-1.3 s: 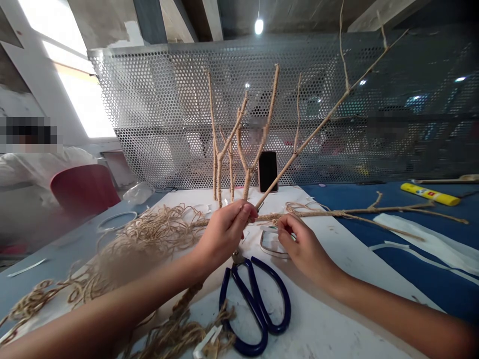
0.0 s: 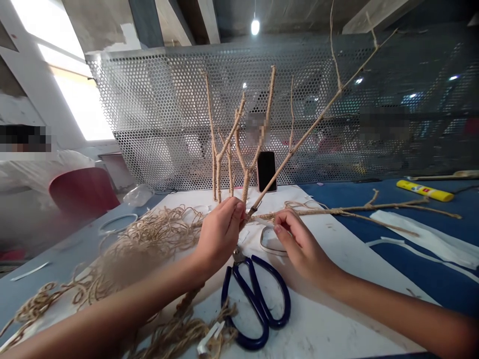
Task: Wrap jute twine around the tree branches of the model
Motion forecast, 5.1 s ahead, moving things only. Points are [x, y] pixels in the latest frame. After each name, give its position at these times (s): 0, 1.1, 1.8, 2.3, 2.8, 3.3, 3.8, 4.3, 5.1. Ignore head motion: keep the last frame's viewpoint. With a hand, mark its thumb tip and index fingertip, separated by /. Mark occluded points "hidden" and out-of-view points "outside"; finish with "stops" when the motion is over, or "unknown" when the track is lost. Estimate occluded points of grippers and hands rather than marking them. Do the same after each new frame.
thin roll of white tape: [274, 240] [292, 240] [294, 239] [285, 241] [276, 243] [280, 244] stops
right hand: [278, 224]/[279, 233] [258, 215]/[267, 229] [256, 212]/[265, 227] [253, 213]/[264, 226] [248, 213]/[250, 225] [245, 212]/[244, 222] [255, 219]/[255, 223] [259, 222]/[255, 227] [260, 224]/[257, 226]

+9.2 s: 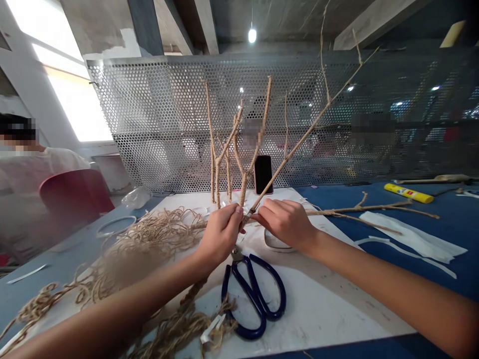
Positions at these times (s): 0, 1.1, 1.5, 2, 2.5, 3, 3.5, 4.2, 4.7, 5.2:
right hand: [253, 217]/[264, 224] [250, 215]/[254, 223] [246, 215]/[247, 218] [242, 215]/[246, 218] [243, 216]/[251, 219] [244, 216]/[251, 220] [242, 215]/[250, 219] [252, 219]/[251, 220] [252, 221]/[254, 225] [252, 216]/[253, 224]

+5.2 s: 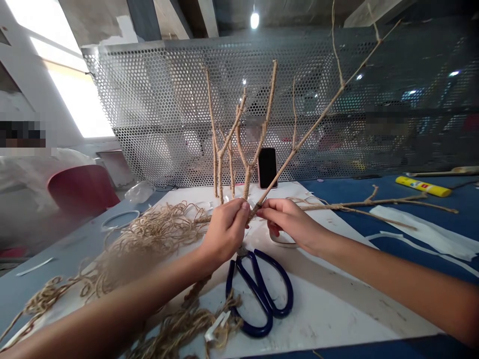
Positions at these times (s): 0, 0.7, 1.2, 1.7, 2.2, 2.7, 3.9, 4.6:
right hand: [257, 211]/[258, 219] [257, 209]/[259, 219] [254, 206]/[266, 214] [253, 206]/[262, 213] [252, 208]/[261, 214] [253, 208]/[265, 211] [256, 210]/[270, 213] [255, 209]/[268, 215]

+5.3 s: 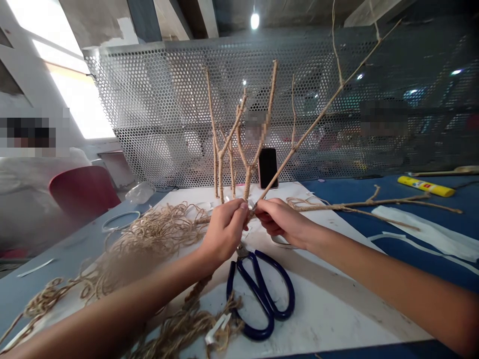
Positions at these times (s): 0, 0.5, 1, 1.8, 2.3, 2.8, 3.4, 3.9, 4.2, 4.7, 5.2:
right hand: [256, 210]/[271, 214] [256, 210]/[270, 215] [255, 209]/[270, 215] [254, 207]/[266, 217] [254, 207]/[267, 217] [253, 207]/[266, 217] [253, 208]/[266, 219] [251, 208]/[260, 221] [249, 207]/[258, 221] [248, 204]/[264, 219] [248, 203]/[266, 217]

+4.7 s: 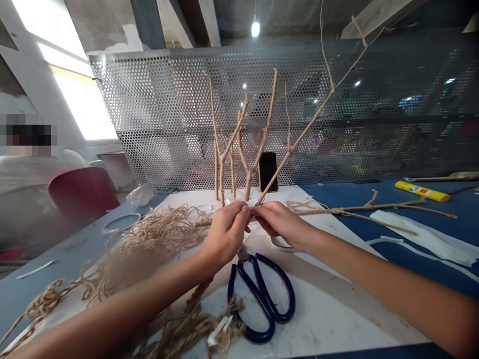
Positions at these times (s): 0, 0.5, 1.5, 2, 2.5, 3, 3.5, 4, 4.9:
left hand: [247, 206]/[248, 228] [248, 209]/[245, 229] [253, 208]/[255, 195] [258, 207]/[254, 213] [256, 208]/[254, 213] stops
right hand: [250, 207]/[266, 222] [250, 206]/[267, 220] [250, 207]/[270, 219] [251, 204]/[271, 216] [258, 214]/[270, 223] [256, 213]/[268, 220] [258, 212]/[271, 216] stops

